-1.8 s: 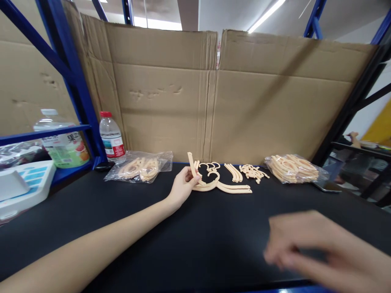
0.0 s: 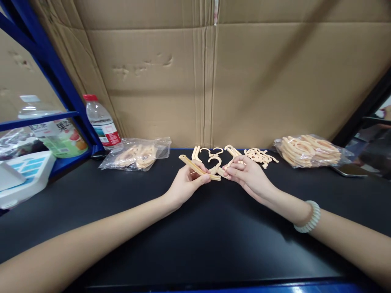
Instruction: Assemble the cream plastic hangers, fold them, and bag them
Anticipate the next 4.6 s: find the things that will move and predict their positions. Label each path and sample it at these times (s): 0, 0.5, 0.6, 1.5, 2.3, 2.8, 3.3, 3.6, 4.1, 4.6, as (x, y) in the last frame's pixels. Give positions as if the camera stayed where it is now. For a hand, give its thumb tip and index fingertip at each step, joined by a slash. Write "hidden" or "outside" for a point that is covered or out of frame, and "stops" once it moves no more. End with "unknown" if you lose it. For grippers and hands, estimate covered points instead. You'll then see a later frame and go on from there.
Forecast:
cream plastic hanger arm: (197, 168) (197, 172) (197, 172) (202, 179) (197, 170) stops
cream plastic hanger hook: (229, 165) (229, 162) (228, 161) (226, 165) (223, 164) (219, 160) (218, 160) (218, 159) (217, 161) (217, 164)
cream plastic hanger arm: (232, 152) (232, 152) (232, 152) (232, 152) (232, 152) (236, 153) (238, 144) (230, 147) (224, 149) (235, 159)
left hand: (213, 177)/(206, 173) (213, 178)/(205, 176) (213, 177)/(206, 176) (217, 184)/(211, 184) (223, 186)/(216, 179) (219, 179)/(212, 177) (219, 178)/(212, 177) (219, 179)/(210, 175) (218, 182)/(204, 173) (220, 185)/(205, 177)
right hand: (226, 169)/(234, 163) (224, 170)/(225, 173) (223, 171)/(224, 174) (219, 178)/(227, 180) (219, 176)/(222, 180) (236, 164)/(232, 164) (248, 141)/(244, 141) (241, 150)/(238, 146) (226, 170)/(225, 166) (222, 177)/(219, 172)

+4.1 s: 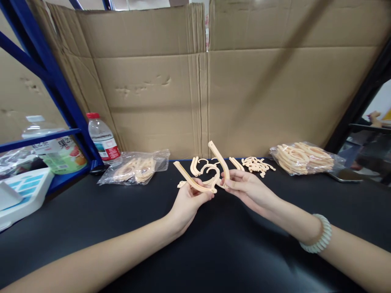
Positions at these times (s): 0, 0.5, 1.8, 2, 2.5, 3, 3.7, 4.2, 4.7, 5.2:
cream plastic hanger arm: (191, 181) (194, 183) (196, 182) (192, 182) (181, 176) (189, 176) (201, 188) stops
cream plastic hanger hook: (215, 173) (215, 176) (217, 182) (214, 178) (205, 160) (217, 166) (217, 175) (213, 175) (209, 176) (209, 175)
cream plastic hanger arm: (221, 161) (232, 170) (227, 175) (226, 175) (232, 177) (235, 188) (236, 190) (230, 190) stops
left hand: (217, 194)/(203, 185) (218, 197)/(204, 189) (218, 200)/(205, 190) (216, 197)/(204, 190) (206, 181)/(198, 180) (191, 175)/(189, 175) (207, 196)/(213, 184) (203, 193)/(211, 187) (202, 194)/(211, 187) (204, 193)/(210, 193)
right hand: (224, 182)/(223, 177) (220, 189)/(218, 184) (218, 197)/(216, 194) (217, 198)/(217, 194) (228, 180)/(233, 181) (247, 188)/(249, 188) (240, 197)/(239, 184) (233, 193)/(228, 186) stops

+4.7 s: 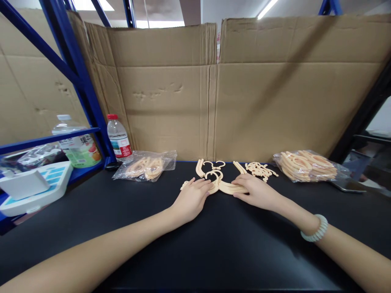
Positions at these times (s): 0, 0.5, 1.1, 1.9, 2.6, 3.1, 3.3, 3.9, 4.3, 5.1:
cream plastic hanger arm: (211, 188) (210, 187) (202, 193) (202, 193) (202, 193) hidden hidden hidden hidden hidden
cream plastic hanger arm: (198, 168) (198, 168) (198, 168) (189, 167) (216, 166) (203, 178) (203, 183) (203, 189) (204, 188) (203, 183)
cream plastic hanger hook: (210, 164) (210, 164) (210, 164) (213, 152) (249, 165) (236, 172) (232, 174) (230, 179) (231, 181) (227, 179)
left hand: (207, 192)/(216, 187) (209, 192)/(215, 192) (187, 175)/(201, 172) (189, 174)/(193, 177) (214, 177)/(211, 167) (218, 190)/(212, 184) (220, 192)/(213, 189) (222, 197)/(214, 196) (224, 200)/(216, 196) (225, 196)/(215, 186)
right hand: (236, 193)/(231, 187) (234, 192)/(233, 188) (229, 167)/(225, 169) (212, 157)/(218, 160) (233, 174)/(233, 174) (228, 185)/(227, 187) (226, 188)/(226, 189) (224, 194)/(228, 195) (222, 199)/(227, 197) (220, 192)/(222, 196)

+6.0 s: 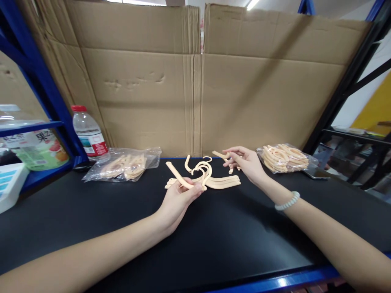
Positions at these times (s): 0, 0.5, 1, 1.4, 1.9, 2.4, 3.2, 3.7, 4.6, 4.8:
cream plastic hanger arm: (181, 179) (181, 179) (181, 178) (186, 180) (186, 180) (184, 181) (182, 171) (184, 189) stops
cream plastic hanger hook: (206, 170) (213, 171) (204, 169) (204, 172) (207, 178) (204, 173) (203, 159) (205, 170) stops
cream plastic hanger arm: (225, 157) (222, 168) (215, 159) (217, 167) (218, 172) (214, 170) (225, 176) (223, 188) (219, 190) (218, 189)
left hand: (204, 185)/(194, 184) (203, 187)/(194, 183) (203, 187)/(192, 180) (207, 191)/(193, 183) (209, 194)/(195, 186) (209, 192)/(194, 186) (185, 171)/(179, 166) (177, 187)/(173, 182) (202, 201)/(198, 182) (206, 204)/(196, 181)
right hand: (229, 154)/(223, 154) (228, 161)/(225, 162) (217, 177)/(215, 170) (211, 187)/(211, 183) (209, 193)/(210, 187) (207, 193)/(214, 191) (229, 176)/(229, 177) (234, 187)/(232, 186) (213, 194)/(212, 176) (214, 194)/(213, 177)

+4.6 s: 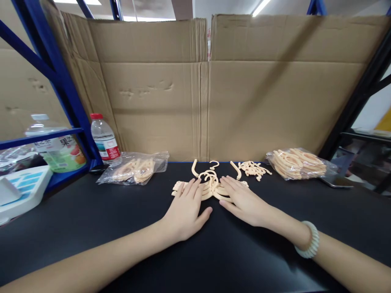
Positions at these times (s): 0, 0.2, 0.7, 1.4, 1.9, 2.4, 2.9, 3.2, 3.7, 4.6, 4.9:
right hand: (221, 200)/(219, 180) (221, 200)/(220, 182) (224, 196)/(218, 183) (222, 204)/(216, 201) (226, 217)/(227, 221) (229, 220)/(223, 221) (228, 220)/(223, 222) (227, 219)/(222, 221) (226, 220)/(223, 222) (221, 210)/(218, 212) (219, 186)/(219, 190)

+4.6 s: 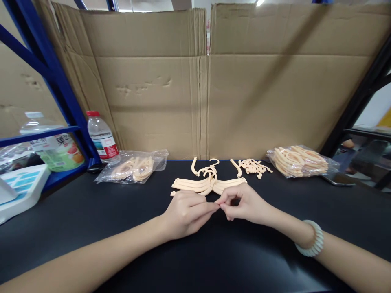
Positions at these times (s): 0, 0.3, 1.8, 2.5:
cream plastic hanger arm: (193, 167) (193, 167) (199, 173) (201, 184)
cream plastic hanger hook: (214, 162) (214, 162) (224, 177) (223, 173)
left hand: (212, 209)/(220, 208) (203, 188)/(214, 180) (206, 179)/(206, 179) (204, 191)/(193, 190)
right hand: (221, 209)/(218, 211) (220, 185)/(219, 189) (229, 171)/(220, 174) (226, 182)/(228, 175)

